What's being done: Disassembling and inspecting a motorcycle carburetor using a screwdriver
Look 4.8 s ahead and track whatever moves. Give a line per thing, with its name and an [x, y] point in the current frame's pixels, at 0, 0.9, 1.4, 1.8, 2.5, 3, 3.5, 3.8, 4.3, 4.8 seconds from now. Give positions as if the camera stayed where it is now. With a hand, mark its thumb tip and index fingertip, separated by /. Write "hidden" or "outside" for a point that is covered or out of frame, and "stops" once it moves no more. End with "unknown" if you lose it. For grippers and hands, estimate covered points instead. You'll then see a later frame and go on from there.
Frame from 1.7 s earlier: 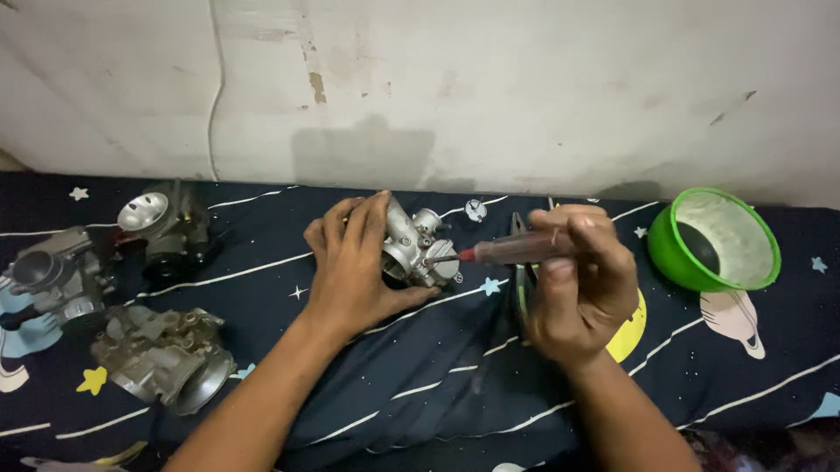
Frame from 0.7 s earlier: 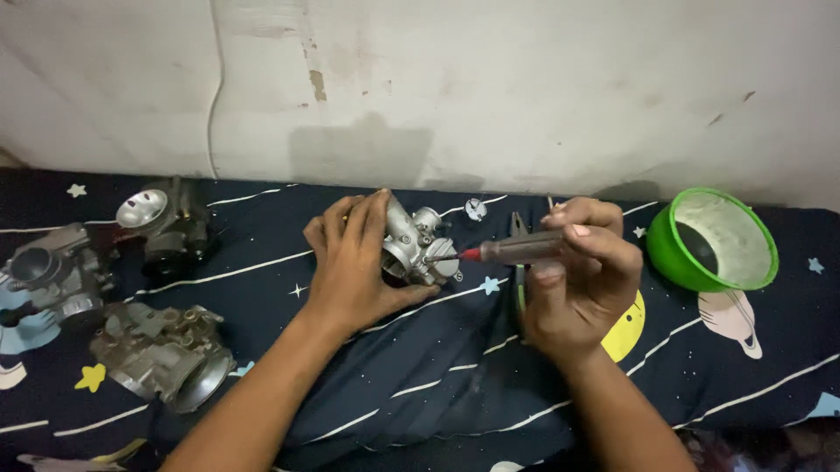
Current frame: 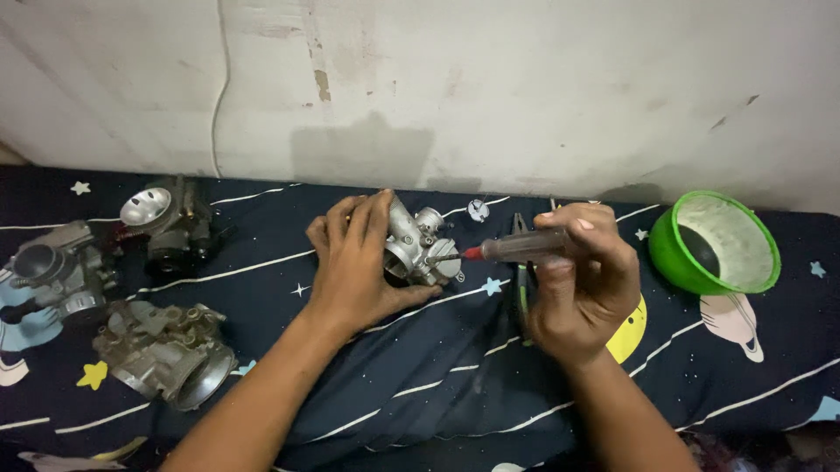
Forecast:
right hand: [556, 252]/[570, 232] [548, 272]/[572, 255] [546, 258]/[577, 232] [549, 254]/[572, 234] [545, 267]/[580, 244] [550, 251]/[572, 233] [553, 269]/[568, 238] [541, 265]/[570, 241] [554, 257]/[563, 236] [553, 265]/[579, 254]

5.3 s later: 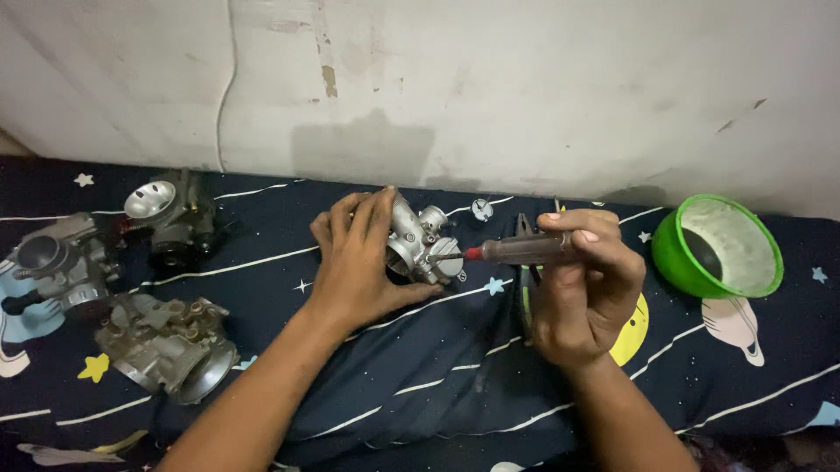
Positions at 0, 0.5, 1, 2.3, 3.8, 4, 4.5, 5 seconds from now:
right hand: [573, 257]/[577, 249] [547, 273]/[578, 263] [572, 269]/[575, 252] [523, 291]/[558, 260] [559, 267]/[573, 249] [564, 269]/[571, 250] [550, 278]/[580, 267] [571, 270]/[579, 250]

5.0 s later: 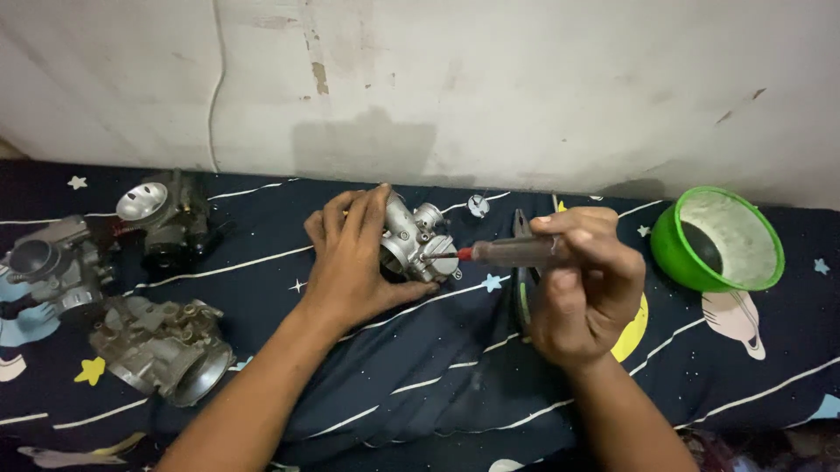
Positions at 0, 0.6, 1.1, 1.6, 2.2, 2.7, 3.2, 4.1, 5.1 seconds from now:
right hand: [565, 267]/[573, 247] [562, 276]/[576, 252] [578, 274]/[564, 247] [563, 288]/[572, 261] [581, 274]/[562, 260] [553, 283]/[564, 270] [578, 278]/[560, 258] [586, 281]/[563, 246] [568, 289]/[569, 260]

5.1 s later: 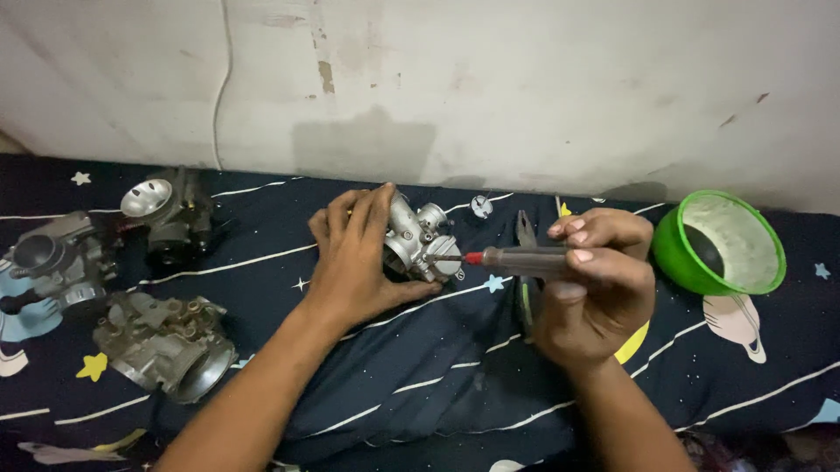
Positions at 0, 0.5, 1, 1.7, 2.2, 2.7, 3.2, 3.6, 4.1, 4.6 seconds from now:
right hand: [574, 289]/[575, 261] [582, 282]/[570, 257] [589, 285]/[569, 260] [583, 273]/[580, 260] [591, 277]/[576, 254] [601, 274]/[576, 250] [582, 278]/[574, 257] [596, 284]/[579, 256] [597, 275]/[585, 254] [603, 281]/[581, 261]

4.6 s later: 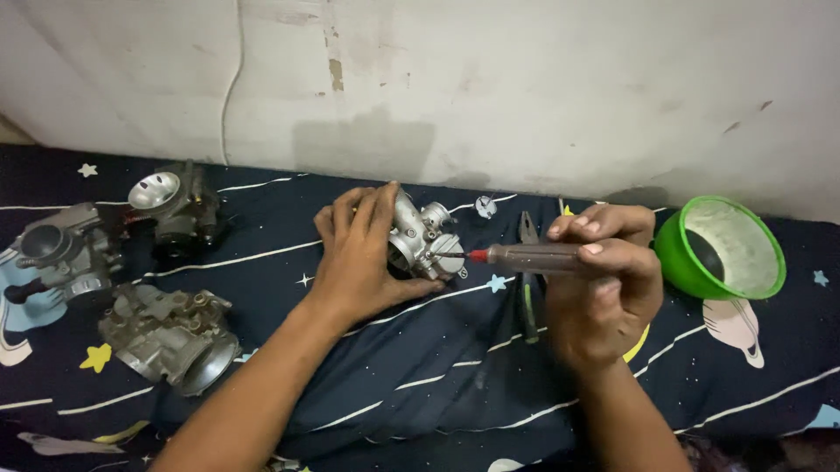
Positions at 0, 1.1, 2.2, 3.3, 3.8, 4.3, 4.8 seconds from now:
translucent red-handled screwdriver: [520, 258] [520, 257] [520, 250] [561, 205] [585, 231] [576, 234] [577, 235]
right hand: [609, 281]/[587, 261] [584, 283]/[584, 269] [560, 268]/[593, 249] [546, 200]/[553, 182] [581, 210]/[586, 201] [584, 212]/[582, 203] [508, 214]/[509, 205]

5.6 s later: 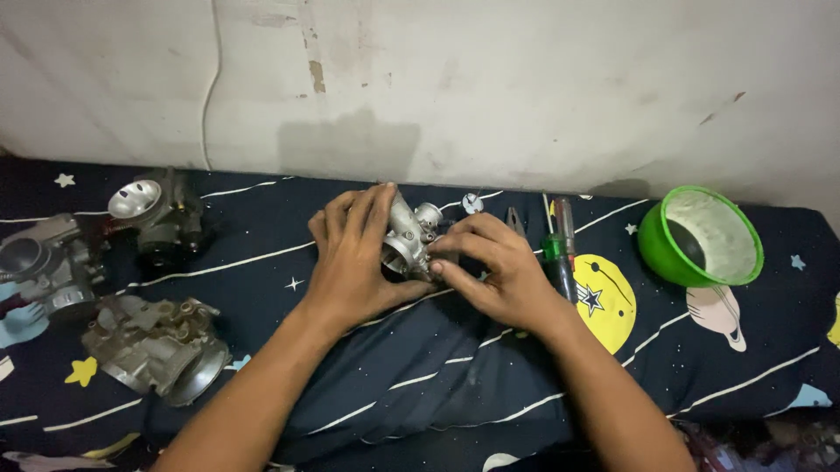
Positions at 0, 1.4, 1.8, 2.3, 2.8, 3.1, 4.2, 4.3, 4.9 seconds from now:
shiny silver carburetor: [412, 240] [411, 240] [411, 239] [411, 240] [393, 223] [370, 205] [306, 176] [309, 176] [322, 181]
small thin carburetor screw: hidden [431, 255] [431, 256] [439, 249] [455, 230] [450, 231] [376, 229] stops
left hand: [427, 288]/[393, 185] [424, 290]/[392, 184] [425, 290]/[388, 182] [429, 295]/[389, 187] [418, 276]/[359, 172] [405, 252]/[327, 150] [351, 206]/[236, 128] [353, 207]/[239, 129] [360, 214]/[256, 133]
right hand: [434, 260]/[430, 247] [439, 257]/[433, 251] [437, 257]/[435, 254] [449, 248]/[447, 244] [466, 232]/[459, 220] [456, 235]/[454, 224] [383, 226]/[387, 224] stops

